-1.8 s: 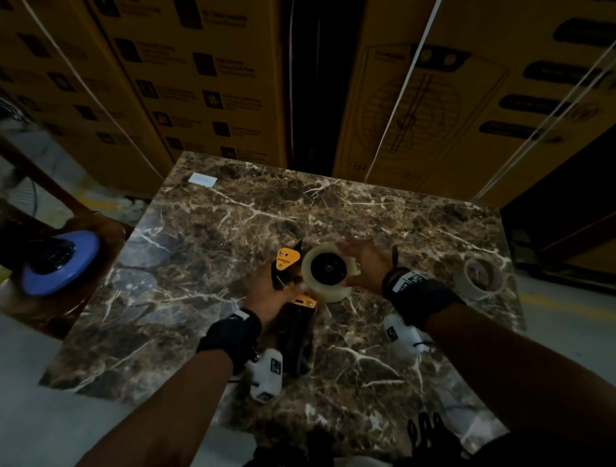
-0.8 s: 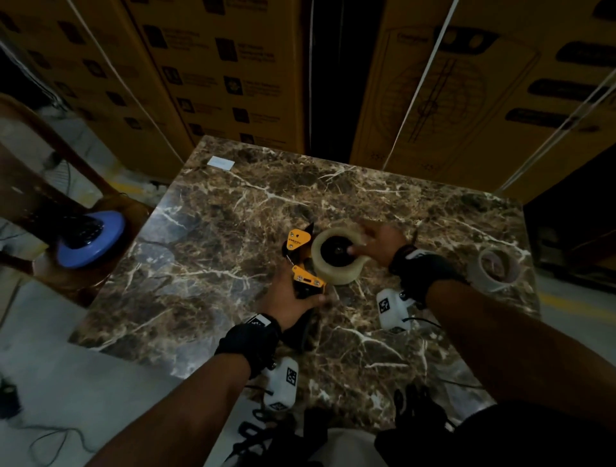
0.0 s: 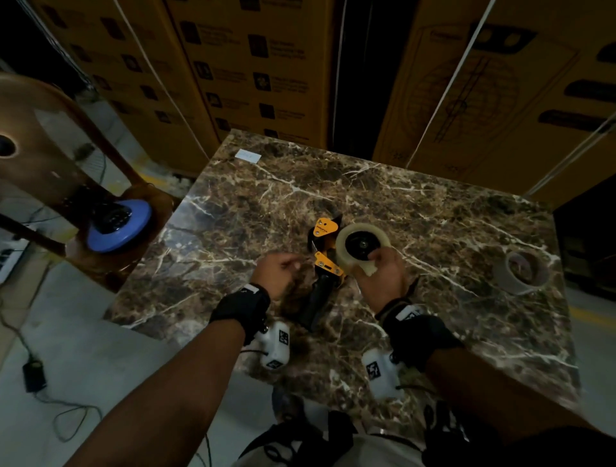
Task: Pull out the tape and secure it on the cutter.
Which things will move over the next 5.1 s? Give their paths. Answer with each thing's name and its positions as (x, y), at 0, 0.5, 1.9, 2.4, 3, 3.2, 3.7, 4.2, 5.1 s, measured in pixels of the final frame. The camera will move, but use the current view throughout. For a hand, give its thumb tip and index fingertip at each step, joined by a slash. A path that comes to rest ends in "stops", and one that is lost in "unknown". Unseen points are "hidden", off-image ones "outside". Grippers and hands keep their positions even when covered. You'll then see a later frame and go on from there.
orange and black tape dispenser: (326, 262) (330, 262) (334, 268) (333, 271) stops
left hand: (298, 265)/(302, 261) (310, 247)/(314, 245) (340, 300)/(327, 256) (338, 299)/(327, 256) (345, 289)/(335, 255) (354, 292)/(356, 247) (345, 289)/(359, 254) (345, 287)/(360, 255) (348, 287)/(354, 245)
right hand: (353, 266)/(370, 257) (321, 284)/(317, 287) (394, 267)/(389, 258) (392, 263)/(387, 239) (396, 253)/(384, 243) (395, 250)/(390, 247) (396, 262)/(388, 253) (394, 269)/(385, 263) (388, 246)/(386, 248)

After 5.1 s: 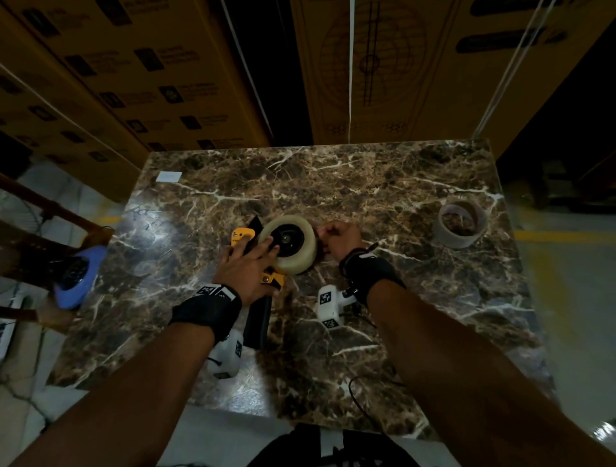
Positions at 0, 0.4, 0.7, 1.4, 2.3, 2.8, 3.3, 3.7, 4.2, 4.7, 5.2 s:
left hand: (280, 289)/(278, 243) (279, 287)/(278, 243) (279, 288)/(280, 246) (279, 289)/(277, 245) (281, 289)/(281, 249) (279, 290)/(279, 248) (280, 288)/(284, 251) (281, 290)/(270, 229) (280, 289)/(280, 247) (281, 288)/(279, 243) (280, 289)/(266, 241)
right hand: (319, 233)/(316, 235) (317, 239)/(313, 240) (317, 238)/(314, 239) (326, 241)/(316, 240) (319, 248)/(311, 238) (318, 241)/(314, 243) (315, 244)/(315, 244) (316, 239)/(313, 238) (317, 239)/(313, 239) (311, 248)/(311, 249) (319, 257)/(312, 258)

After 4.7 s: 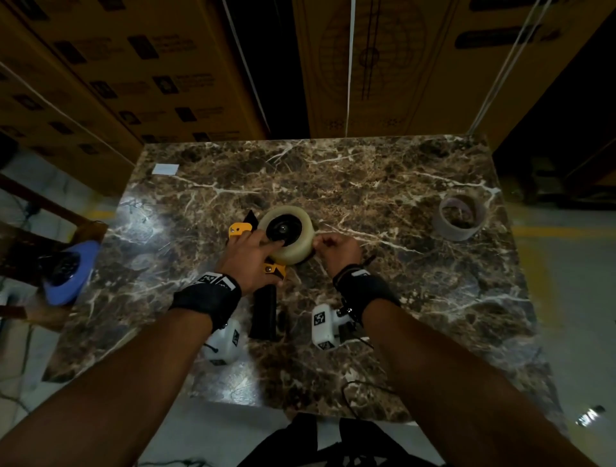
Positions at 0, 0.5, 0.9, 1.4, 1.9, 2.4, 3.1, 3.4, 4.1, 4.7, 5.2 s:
left hand: (284, 280)/(282, 236) (284, 281)/(268, 234) (283, 278)/(280, 244) (280, 284)/(273, 256) (282, 280)/(276, 237) (283, 276)/(278, 237) (284, 276)/(280, 239) (284, 279)/(286, 239) (284, 279)/(271, 227) (284, 278)/(279, 239) (283, 279)/(274, 230)
right hand: (313, 241)/(313, 242) (320, 250)/(314, 251) (315, 242)/(311, 241) (317, 236)/(309, 235) (317, 235)/(311, 233) (322, 241)/(313, 239) (322, 247)/(312, 238) (321, 236)/(309, 226) (303, 242)/(309, 230) (314, 245)/(312, 236) (314, 249)/(310, 247)

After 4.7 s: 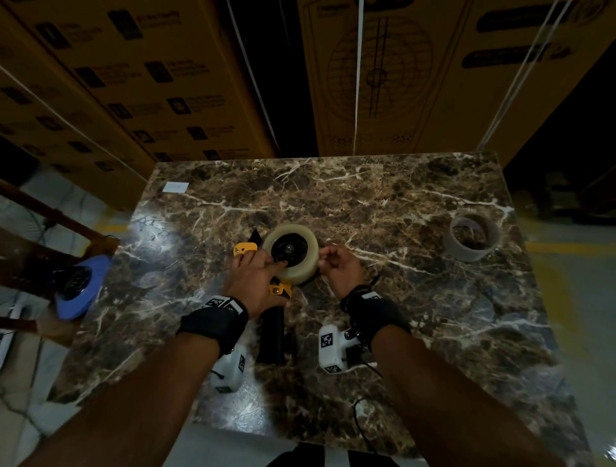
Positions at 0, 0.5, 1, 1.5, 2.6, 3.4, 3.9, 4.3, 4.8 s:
right hand: (321, 265)/(319, 256) (322, 268)/(318, 266) (321, 263)/(319, 258) (313, 269)/(316, 261) (310, 272)/(315, 263) (315, 269)/(316, 266) (310, 276)/(312, 271) (315, 266)/(316, 262) (313, 268)/(315, 261)

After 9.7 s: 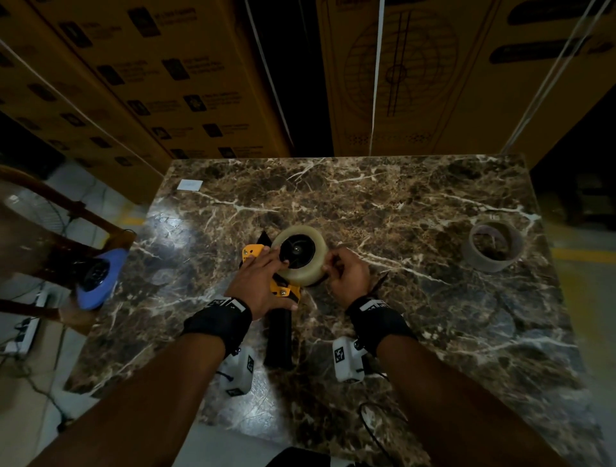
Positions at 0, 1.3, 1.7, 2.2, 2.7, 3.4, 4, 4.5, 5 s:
left hand: (298, 303)/(288, 257) (297, 303)/(287, 257) (298, 303)/(286, 256) (298, 303)/(286, 256) (294, 271)/(289, 278) (318, 269)/(298, 280) (314, 279)/(306, 283) (306, 288)/(304, 294) (292, 287)/(292, 289)
right hand: (329, 267)/(327, 262) (322, 273)/(325, 269) (324, 281)/(324, 283) (315, 291)/(312, 295) (323, 291)/(310, 284) (329, 299)/(313, 287) (346, 262)/(328, 244) (321, 264)/(315, 257) (314, 262)/(310, 254)

